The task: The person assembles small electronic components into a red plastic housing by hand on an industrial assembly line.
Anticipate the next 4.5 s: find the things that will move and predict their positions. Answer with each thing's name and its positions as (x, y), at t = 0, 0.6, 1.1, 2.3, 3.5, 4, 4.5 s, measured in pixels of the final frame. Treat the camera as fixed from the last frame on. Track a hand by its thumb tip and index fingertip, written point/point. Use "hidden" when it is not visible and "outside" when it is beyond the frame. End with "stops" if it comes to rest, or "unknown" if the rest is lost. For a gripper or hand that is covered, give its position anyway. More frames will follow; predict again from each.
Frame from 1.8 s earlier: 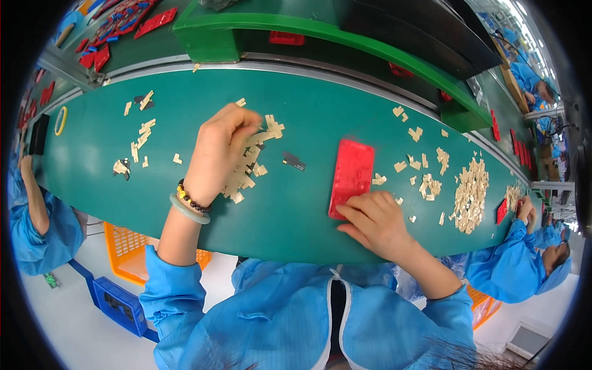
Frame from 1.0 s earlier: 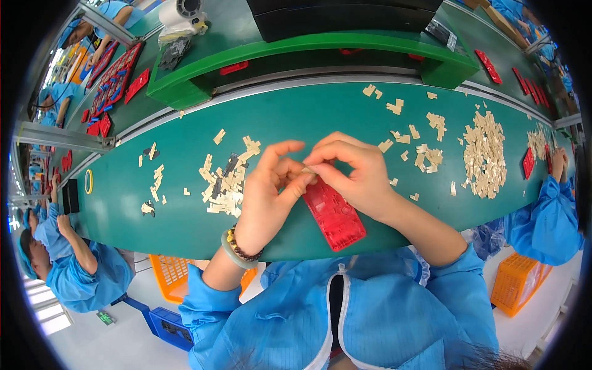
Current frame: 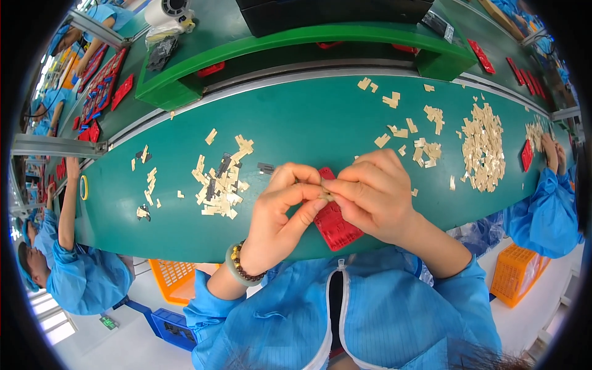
small black adhesive component: (327, 193) (343, 213) (343, 213) (318, 179) (317, 177) (327, 169) hidden
left hand: (321, 202)/(326, 197) (330, 221)/(334, 211) (334, 226)/(340, 216) (327, 233)/(324, 203) (327, 219)/(321, 201) (328, 194)/(326, 181) (333, 188)/(329, 176)
right hand: (333, 194)/(330, 182) (344, 231)/(355, 211) (346, 222)/(353, 214) (320, 175)/(325, 176) (334, 186)/(328, 172) (341, 178)/(338, 166) (354, 236)/(349, 229)

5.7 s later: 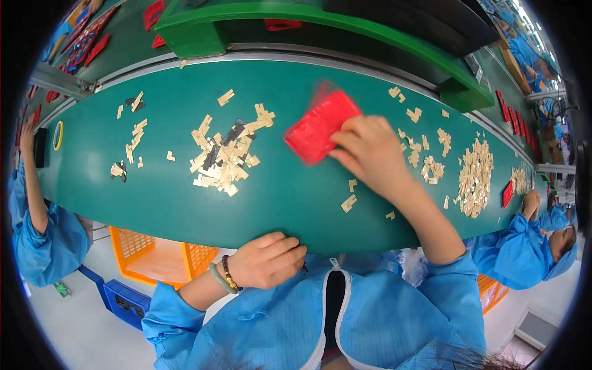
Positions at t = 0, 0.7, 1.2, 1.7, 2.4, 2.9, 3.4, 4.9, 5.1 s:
red plastic housing: (323, 127) (341, 214) (341, 214) (341, 214) (341, 214) (341, 214) (341, 214) (327, 219) (330, 225)
small black adhesive component: (304, 266) (344, 192) (348, 207) (344, 214) (357, 217) (352, 215) (399, 155) (392, 169) (390, 171)
left hand: (295, 260)/(303, 254) (334, 203)/(339, 198) (341, 215)/(342, 208) (337, 219)/(340, 212) (341, 225)/(348, 215) (337, 225)/(344, 214) (311, 184)/(320, 178) (317, 263)/(338, 224) (314, 250)/(335, 232)
right hand: (337, 155)/(337, 138) (344, 205)/(350, 191) (351, 208)/(350, 202) (388, 169)/(397, 169) (352, 225)/(366, 212) (349, 223)/(361, 214) (388, 176)/(398, 164) (392, 184)/(398, 171) (388, 190)/(396, 175)

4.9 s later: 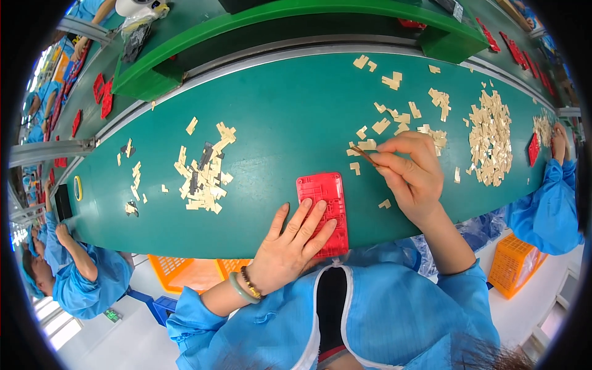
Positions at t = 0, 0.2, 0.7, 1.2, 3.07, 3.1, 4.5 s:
red plastic housing: (323, 215) (327, 221) (313, 179) hidden hidden hidden hidden
small black adhesive component: (364, 155) (361, 158) (356, 171) (383, 68) (314, 164) stops
left hand: (320, 261)/(331, 220) (313, 249)/(332, 228) (303, 224)/(317, 200) (292, 184)/(295, 135) (334, 216)/(321, 190) (334, 216)/(320, 190) (329, 218)/(321, 187)
right hand: (375, 170)/(375, 155) (371, 177)/(373, 161) (377, 176)/(371, 169) (402, 111)/(390, 72) (322, 159)/(326, 165) stops

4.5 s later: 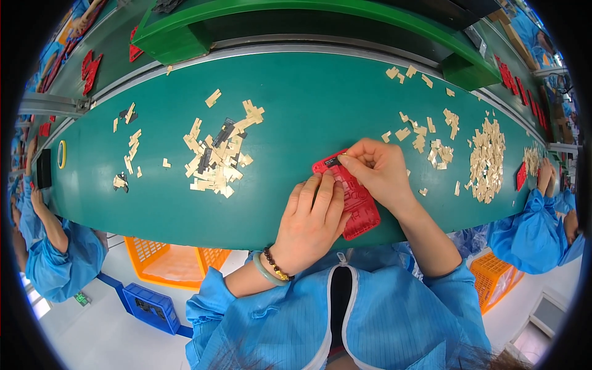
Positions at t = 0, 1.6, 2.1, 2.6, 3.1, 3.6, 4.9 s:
right hand: (342, 156)/(345, 162) (335, 162)/(348, 165) (336, 161)/(349, 166) (337, 160)/(347, 166) (336, 162)/(345, 165) (344, 164)/(351, 160) (352, 175)/(345, 153)

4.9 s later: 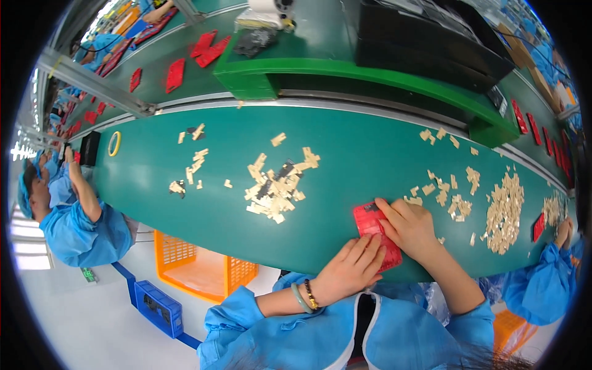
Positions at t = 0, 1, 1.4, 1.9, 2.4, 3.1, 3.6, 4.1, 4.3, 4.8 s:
red plastic housing: hidden hidden hidden (195, 43) (200, 57) (379, 251) (354, 247) (365, 244) (365, 239) (363, 234)
left hand: (379, 278)/(382, 249) (321, 166)/(320, 155) (451, 148)/(466, 131) (428, 156)/(431, 147) (197, 73)/(189, 67) (339, 229)/(339, 218) (310, 161)/(308, 152) (301, 160)/(300, 154) (297, 152)/(297, 147) (362, 203)/(362, 199)
right hand: (383, 221)/(380, 201) (424, 178)/(435, 183) (495, 116)/(498, 103) (490, 110)/(491, 100) (504, 121)/(507, 115) (368, 244)/(365, 209) (361, 257)/(350, 232) (365, 251)/(356, 243) (362, 246)/(353, 235) (374, 215)/(380, 196)

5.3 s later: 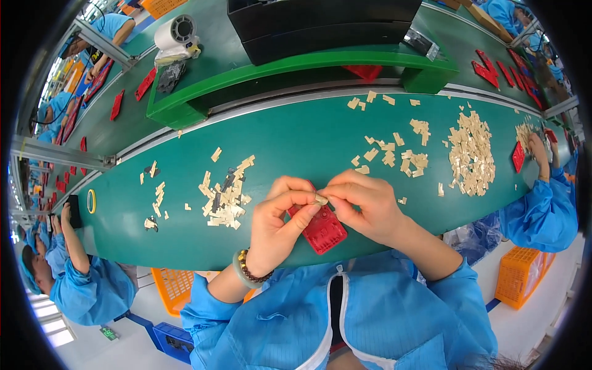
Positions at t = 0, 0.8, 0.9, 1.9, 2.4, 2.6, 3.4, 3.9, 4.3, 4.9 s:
red plastic housing: (316, 222) (316, 222) (316, 222) (316, 222) (316, 222) (316, 222) (319, 219) (319, 215) (322, 216) (331, 217)
small black adhesive component: (320, 199) (338, 228) (335, 228) (324, 219) (291, 198) (296, 183) (299, 193) (303, 187) hidden hidden
left hand: (316, 209)/(318, 204) (324, 231)/(328, 229) (324, 235)/(327, 231) (317, 229)/(321, 217) (275, 199)/(278, 174) (282, 220)/(281, 202) (314, 232)/(307, 210) (311, 229)/(307, 206) (321, 208)/(307, 185) (326, 214)/(319, 190)
right hand: (329, 204)/(324, 194) (354, 213)/(348, 202) (366, 192)/(363, 182) (330, 229)/(337, 217) (303, 205)/(302, 197) (303, 187)/(307, 182) (303, 190)/(307, 191) (317, 200)/(311, 189) (343, 250)/(334, 235) (347, 241)/(341, 231)

